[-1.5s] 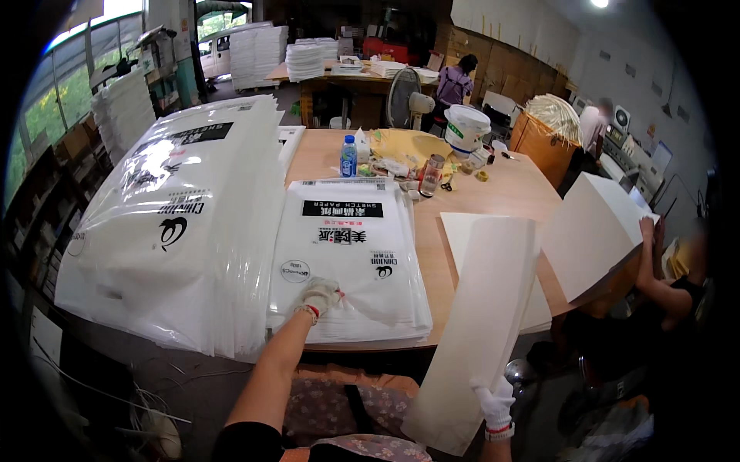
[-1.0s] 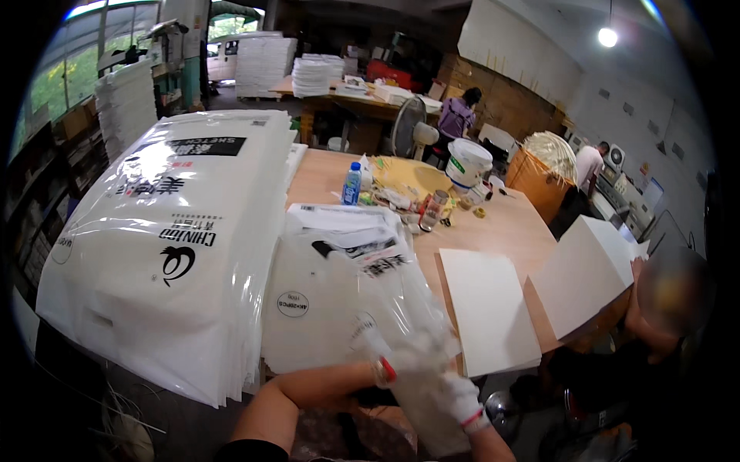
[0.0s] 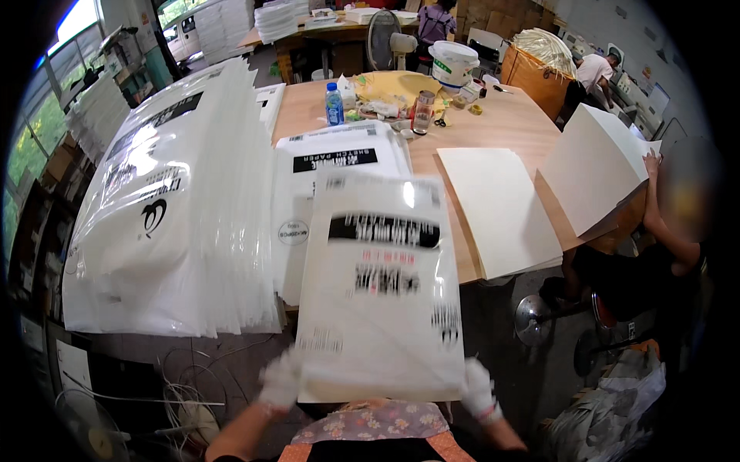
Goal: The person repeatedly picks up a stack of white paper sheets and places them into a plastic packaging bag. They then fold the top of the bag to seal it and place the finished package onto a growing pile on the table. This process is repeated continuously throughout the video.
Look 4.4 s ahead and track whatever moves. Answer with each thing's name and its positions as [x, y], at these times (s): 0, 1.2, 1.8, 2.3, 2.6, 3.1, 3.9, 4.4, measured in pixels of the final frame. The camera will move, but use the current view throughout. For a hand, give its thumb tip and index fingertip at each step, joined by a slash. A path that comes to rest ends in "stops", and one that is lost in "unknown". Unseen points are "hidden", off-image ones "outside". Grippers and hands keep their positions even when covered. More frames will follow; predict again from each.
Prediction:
printed plastic packaging bag: [379, 283] [154, 177] [148, 174] stops
stack of white paper sheets: [497, 210] [497, 210] [498, 208] [509, 206] [473, 282] [484, 290] [417, 283] [387, 310]
printed plastic packaging bag: [318, 185] [318, 185] [318, 185] [318, 185] [318, 185] [348, 210] [379, 186] [385, 220]
left hand: [300, 370]/[297, 353] [56, 273]/[59, 261] [346, 350]/[348, 348] [426, 312]/[429, 308] [432, 303]/[435, 290] [344, 255]/[337, 243] [446, 273]/[444, 256] [315, 313]/[315, 301]
right hand: [451, 377]/[454, 368] [204, 274]/[199, 268] [487, 286]/[500, 253] [506, 258]/[504, 256] [516, 305]/[508, 303] [486, 317]/[487, 309] [463, 261]/[471, 249] [452, 286]/[460, 265]

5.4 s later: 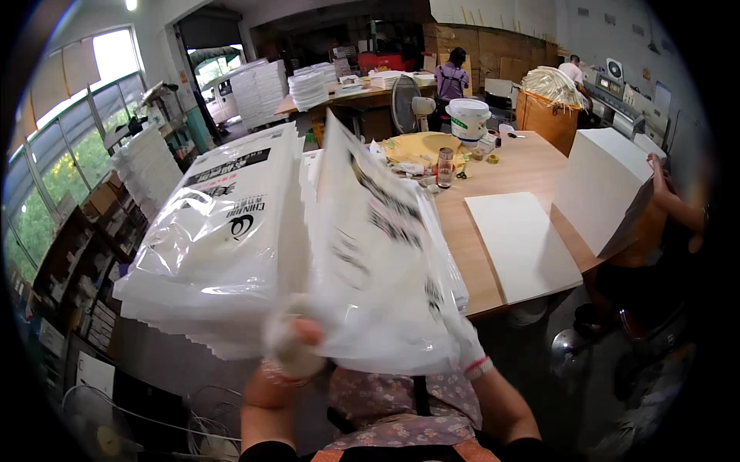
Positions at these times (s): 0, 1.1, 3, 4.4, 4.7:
printed plastic packaging bag: [382, 260] [219, 215] [219, 215] [219, 215] hidden
stack of white paper sheets: [523, 245] [519, 244] [458, 315] [410, 293] [279, 196]
printed plastic packaging bag: [342, 241] [342, 241] [392, 233] [410, 293] [275, 199]
left hand: [283, 319]/[291, 319] [311, 397]/[312, 396] [464, 279]/[469, 269] [369, 315]/[372, 318] [172, 266]/[164, 261]
right hand: [449, 312]/[435, 307] [512, 302]/[519, 281] [471, 306]/[483, 301] [461, 351]/[459, 346] [388, 263]/[377, 255]

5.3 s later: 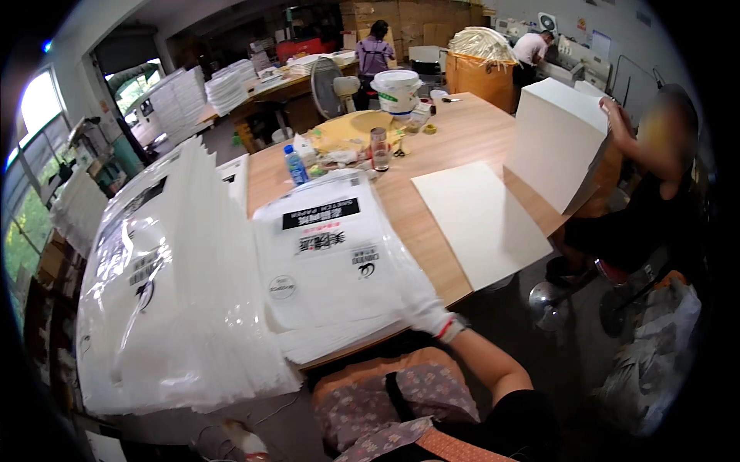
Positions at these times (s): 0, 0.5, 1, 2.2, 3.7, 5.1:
stack of white paper sheets: [481, 219] [484, 226] [466, 294] [439, 319] [370, 304] hidden
printed plastic packaging bag: [330, 254] [330, 254] [330, 254] [353, 259] [369, 314] [132, 271]
left hand: [223, 419]/[228, 415] [427, 315]/[432, 310] [459, 358]/[453, 329] [458, 294]/[457, 274] [336, 362]/[336, 365] [368, 311]/[357, 292]
right hand: [398, 310]/[393, 289] [482, 276]/[481, 273] [496, 319]/[480, 323] [450, 329]/[463, 316] [435, 362]/[432, 347] [483, 353]/[477, 355]

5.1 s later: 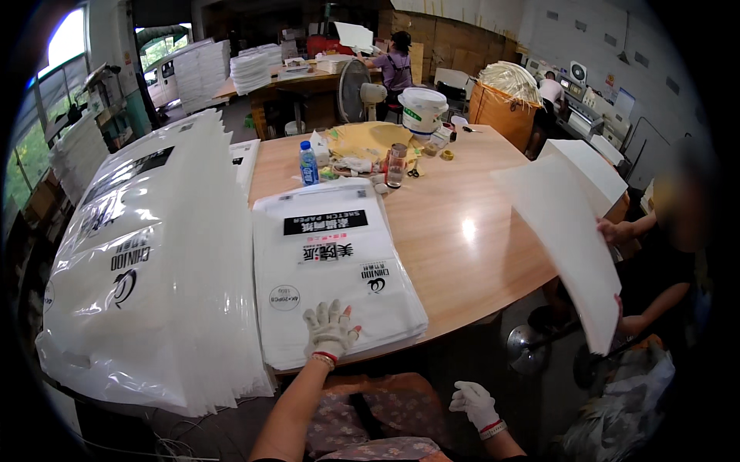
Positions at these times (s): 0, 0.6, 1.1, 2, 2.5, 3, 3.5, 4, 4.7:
stack of white paper sheets: [567, 237] [567, 237] [486, 250] [468, 332] [449, 327] [408, 331] [375, 349] [380, 365] [252, 360]
printed plastic packaging bag: [333, 266] [333, 266] [333, 266] [333, 266] [332, 277] [357, 250] [363, 249] [377, 355] [254, 331]
left hand: [356, 328]/[346, 306] [355, 329]/[343, 308] [341, 356]/[338, 336] [443, 394]/[441, 366] [355, 296]/[354, 305] [428, 326]/[427, 306] [300, 319]/[297, 309] [305, 441]/[304, 436] [155, 444]/[163, 430]
right hand: [465, 385]/[458, 386] [499, 359]/[515, 325] [472, 326]/[477, 297] [459, 354]/[460, 347] [473, 388]/[473, 376] [442, 332]/[455, 317] [438, 313]/[446, 292] [452, 415]/[453, 411] [388, 351]/[372, 334]

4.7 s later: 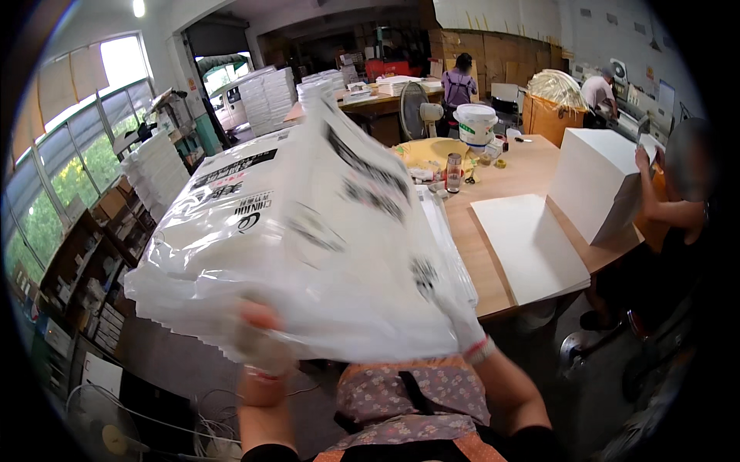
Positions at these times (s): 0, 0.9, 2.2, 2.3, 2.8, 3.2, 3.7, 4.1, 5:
printed plastic packaging bag: [347, 248] [242, 205] stops
stack of white paper sheets: [528, 246] [535, 242] [509, 298] [505, 307] [515, 302] [460, 308] [444, 309] [436, 331] [430, 313]
printed plastic packaging bag: [445, 243] [445, 243] [445, 243] [445, 243] [399, 248] [398, 237] [425, 234] [433, 261] [429, 314]
left hand: [245, 317]/[255, 313] [307, 387]/[309, 387] [476, 299]/[478, 296] [472, 331]/[481, 313] [395, 301]/[390, 291] [417, 239]/[420, 241] [460, 323]/[468, 305] [371, 333]/[370, 328] [393, 328]/[396, 322]
right hand: [443, 295]/[432, 284] [522, 312]/[531, 284] [545, 308]/[540, 303] [540, 329]/[530, 330] [523, 326]/[525, 319] [494, 356]/[501, 350] [502, 293]/[509, 281] [496, 331]/[501, 321] [490, 355]/[481, 354]

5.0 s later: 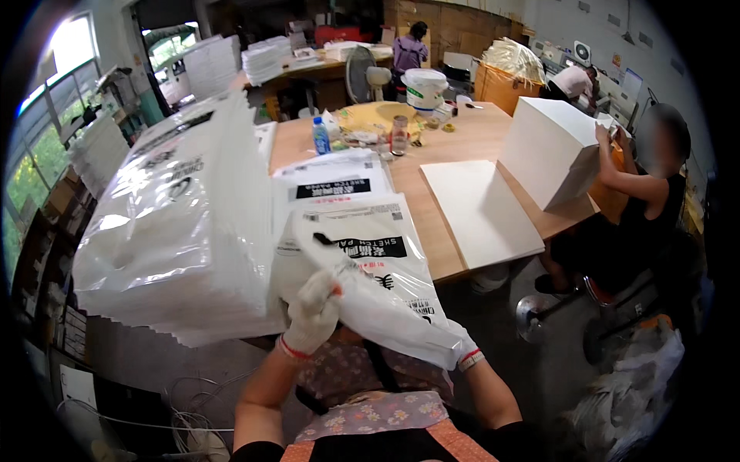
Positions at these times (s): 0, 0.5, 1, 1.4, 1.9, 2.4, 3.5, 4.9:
stack of white paper sheets: [370, 283] [155, 161] hidden hidden hidden hidden hidden hidden
printed plastic packaging bag: [370, 283] [159, 161] [168, 169] stops
stack of white paper sheets: [481, 211] [481, 211] [481, 211] [480, 207] [483, 204] [485, 204] [461, 251] [408, 272]
printed plastic packaging bag: [324, 194] [324, 194] [324, 194] [324, 194] [324, 194] [324, 194] [324, 194] [353, 182]
left hand: [332, 303]/[335, 296] [29, 242]/[31, 234] [197, 360]/[199, 357] [290, 368]/[293, 368] [412, 311]/[418, 309] [396, 331]/[404, 331] [422, 288]/[426, 274] [429, 274]/[430, 258]
right hand: [440, 321]/[430, 321] [242, 176]/[234, 177] [333, 252]/[325, 236] [470, 276]/[481, 246] [473, 259]/[479, 243] [475, 257]/[477, 243] [502, 289]/[490, 293] [434, 280]/[448, 267]

